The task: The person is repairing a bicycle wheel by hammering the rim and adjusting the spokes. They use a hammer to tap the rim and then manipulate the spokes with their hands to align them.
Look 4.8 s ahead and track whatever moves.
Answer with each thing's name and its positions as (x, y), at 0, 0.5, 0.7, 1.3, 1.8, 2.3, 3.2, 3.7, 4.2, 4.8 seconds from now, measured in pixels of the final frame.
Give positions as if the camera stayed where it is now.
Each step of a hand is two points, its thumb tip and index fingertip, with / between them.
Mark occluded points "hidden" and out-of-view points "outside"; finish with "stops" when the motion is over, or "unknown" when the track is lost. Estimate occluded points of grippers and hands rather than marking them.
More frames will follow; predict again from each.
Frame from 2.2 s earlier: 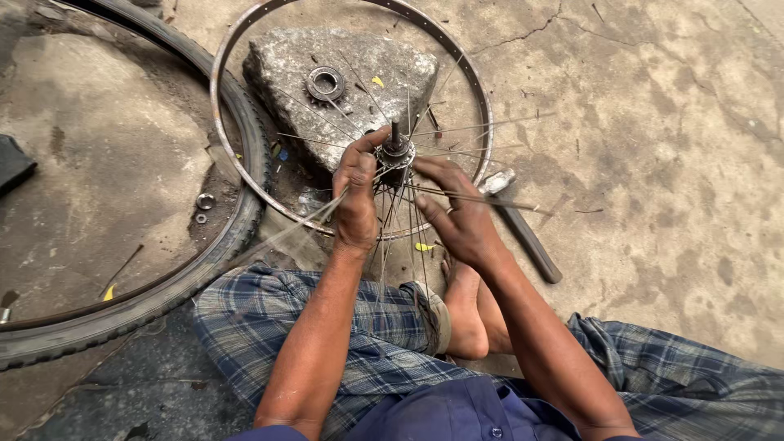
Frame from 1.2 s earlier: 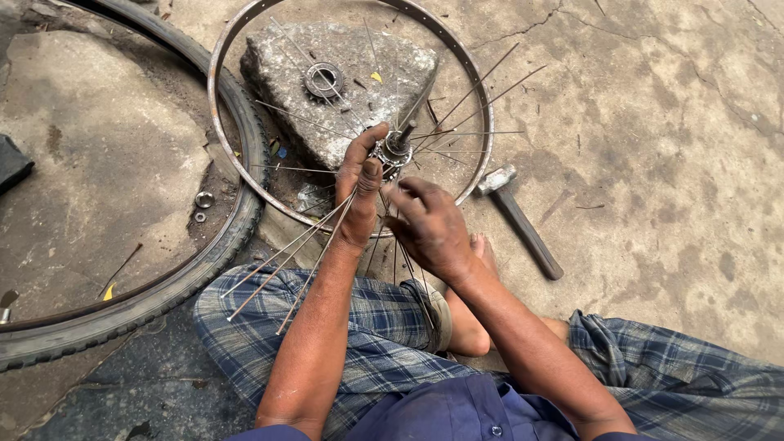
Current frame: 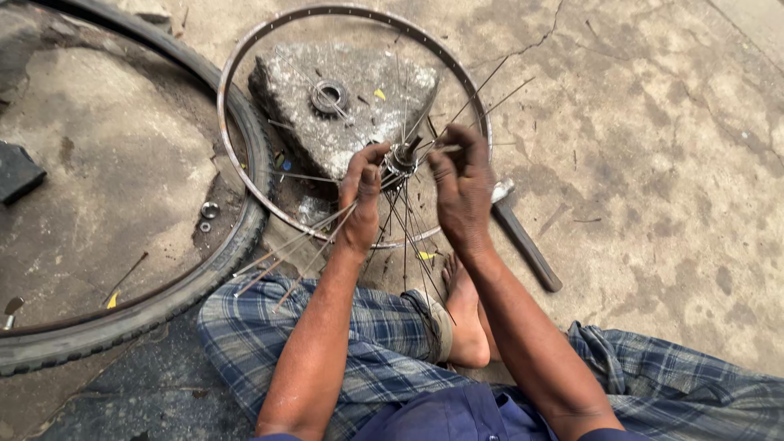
bicycle wheel hub with loose spokes: (399, 164) (398, 163) (398, 163) (401, 161) (427, 158) (413, 183) (400, 181) (371, 171) (366, 182) (354, 173)
left hand: (369, 172)/(385, 145) (376, 170)/(385, 146) (387, 175)/(385, 148) (396, 177)/(392, 149) (398, 203)/(390, 142) (408, 193)/(412, 153) (386, 183)/(399, 151) (338, 177)/(355, 134) (307, 173)/(358, 140) (294, 167)/(340, 136)
right hand: (431, 145)/(441, 124) (453, 158)/(451, 145) (429, 172)/(433, 143) (426, 168)/(444, 143) (465, 154)/(453, 139) (424, 187)/(437, 142) (462, 169)/(441, 168) (409, 214)/(412, 215) (433, 194)/(435, 185) (433, 193)/(438, 192)

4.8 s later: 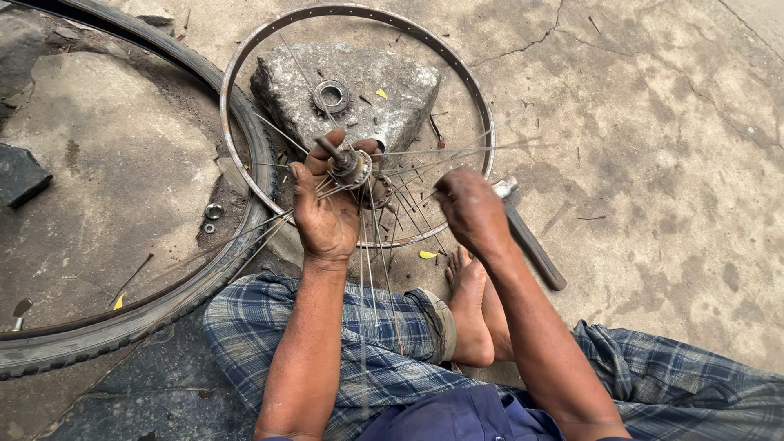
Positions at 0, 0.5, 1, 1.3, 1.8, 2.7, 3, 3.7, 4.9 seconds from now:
bicycle wheel hub with loose spokes: (355, 173) (350, 168) (372, 177) (371, 176) (371, 175) (397, 186) (404, 188) (401, 188) (387, 181)
left hand: (295, 167)/(341, 136) (284, 168)/(332, 133) (321, 169)/(362, 141) (320, 168)/(361, 139) (316, 172)/(361, 138) (381, 176)/(398, 162) (392, 176)/(408, 163) (390, 173)/(404, 163) (369, 164)/(386, 155)
right hand: (435, 192)/(440, 191) (406, 214)/(411, 214) (397, 220)/(402, 216) (405, 208)/(409, 204) (398, 215)/(403, 217) (416, 210)/(417, 196) (437, 184)/(434, 190) (433, 184)/(444, 176) (395, 221)/(401, 231)

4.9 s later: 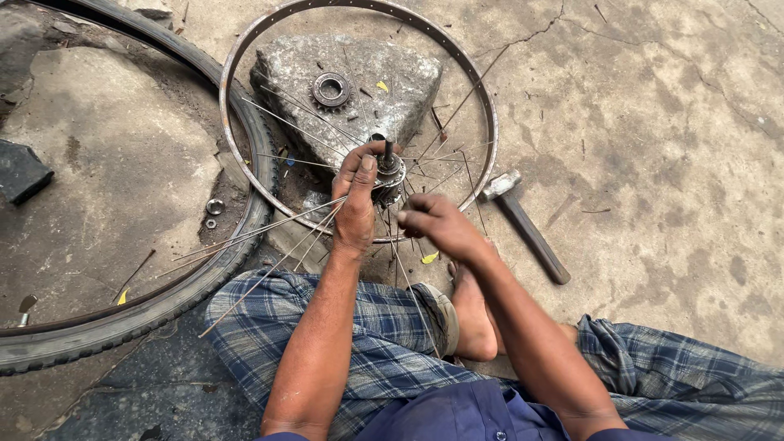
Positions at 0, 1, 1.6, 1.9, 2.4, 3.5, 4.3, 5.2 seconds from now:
bicycle wheel hub with loose spokes: (387, 175) (392, 189) (380, 178) (405, 188) (380, 174) (378, 193) (387, 199) (391, 208)
left hand: (370, 157)/(387, 148) (376, 165)/(400, 162) (356, 157)/(384, 152) (390, 178)/(412, 160) (353, 159)/(376, 138) (314, 157)/(377, 150) (328, 156)/(390, 157) (331, 159)/(390, 158)
right hand: (396, 215)/(402, 225) (456, 167)/(450, 168) (426, 194)/(428, 191) (438, 171)/(438, 180) (415, 245)/(426, 258) (467, 177)/(474, 173) (474, 176)/(474, 172) (424, 208)/(417, 199)

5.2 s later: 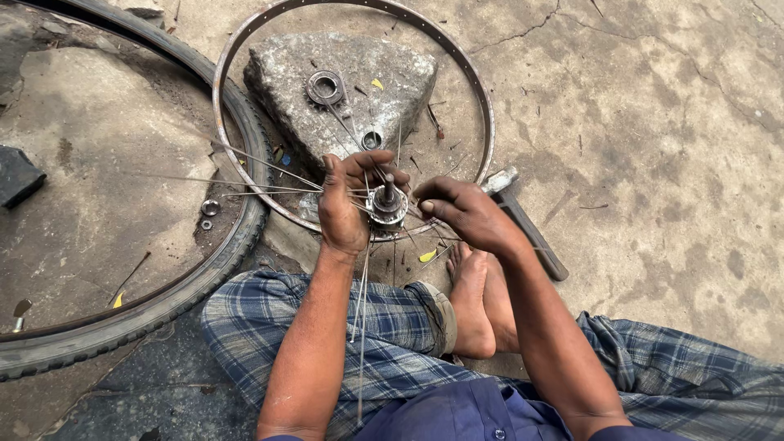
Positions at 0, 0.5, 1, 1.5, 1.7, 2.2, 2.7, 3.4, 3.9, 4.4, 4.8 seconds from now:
bicycle wheel hub with loose spokes: (387, 206) (365, 185) (375, 183) (376, 178) (385, 180) (394, 179) (376, 173) (356, 172) (351, 170) (331, 172) (331, 169)
left hand: (325, 157)/(386, 156) (295, 157)/(345, 135) (299, 162)/(350, 130) (312, 163)/(348, 128) (342, 175)/(361, 129) (365, 182)/(366, 126) (318, 172)/(332, 115) (276, 190)/(286, 123) (268, 190)/(279, 124) (230, 184)/(268, 114) (234, 183)/(268, 117)
right hand: (421, 206)/(413, 196) (431, 222)/(439, 199) (447, 173)/(444, 184) (431, 180)/(435, 180) (442, 166)/(438, 174) (393, 186)/(409, 185) (408, 196)/(409, 181) (364, 232)/(370, 226) (365, 227)/(378, 218) (387, 219)/(393, 211) (404, 207)/(410, 200)

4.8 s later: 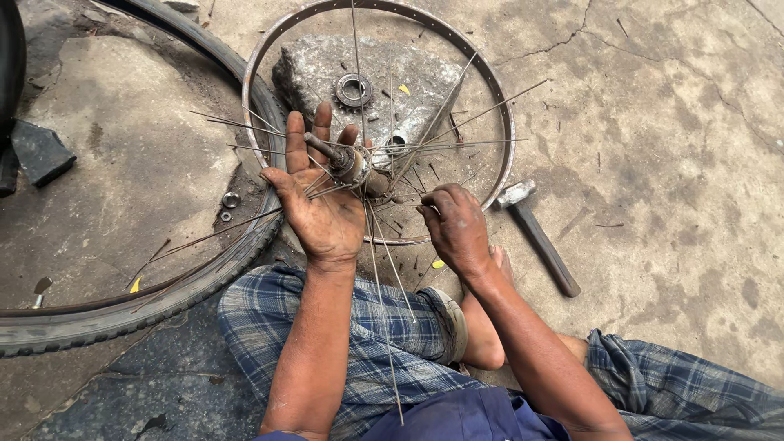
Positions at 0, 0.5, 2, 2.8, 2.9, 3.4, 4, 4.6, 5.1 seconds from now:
bicycle wheel hub with loose spokes: (354, 168) (369, 169) (414, 185) (391, 174) (394, 177) (398, 183) (416, 189) (406, 191) (414, 192)
left hand: (263, 176)/(298, 112) (280, 173)/(311, 113) (403, 186)/(354, 121) (375, 177)/(316, 120) (380, 182)/(322, 123) (383, 185)/(326, 128) (407, 189)/(361, 126) (391, 183)/(350, 127) (400, 190)/(361, 131)
right hand: (422, 210)/(428, 203) (401, 216)/(412, 214) (415, 226)/(421, 211) (401, 214)/(407, 205) (402, 214)/(408, 207) (412, 216)/(425, 188) (511, 185)/(516, 186) (441, 192)/(433, 187) (458, 168)/(460, 172)

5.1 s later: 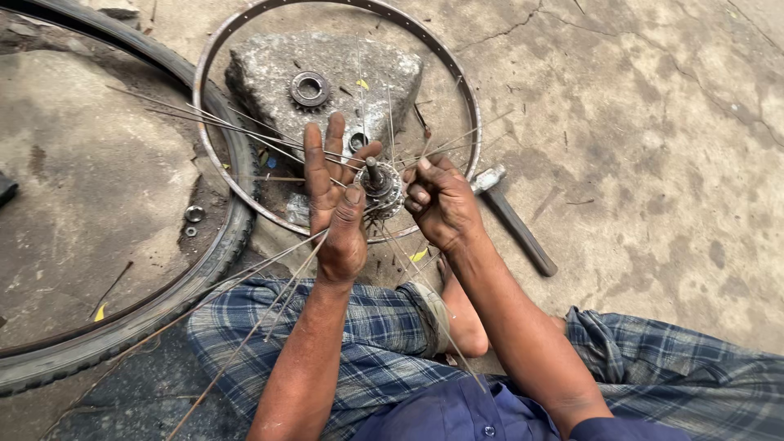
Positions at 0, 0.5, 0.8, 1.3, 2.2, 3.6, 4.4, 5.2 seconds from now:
bicycle wheel hub with loose spokes: (380, 189) (373, 189) (382, 191) (382, 188) (343, 175) (394, 186) (447, 175) (406, 205)
left hand: (361, 189)/(315, 131) (347, 185)/(309, 124) (360, 192)/(322, 131) (361, 186)/(325, 130) (291, 181)/(272, 127) (352, 218)/(367, 126) (390, 217)/(398, 193) (362, 174)/(325, 134)
right hand: (424, 160)/(427, 164) (474, 134)/(468, 121) (485, 138)/(489, 136) (392, 221)/(384, 176) (402, 247)/(405, 230) (399, 212)/(409, 151) (433, 187)/(440, 143) (407, 251)/(431, 139)

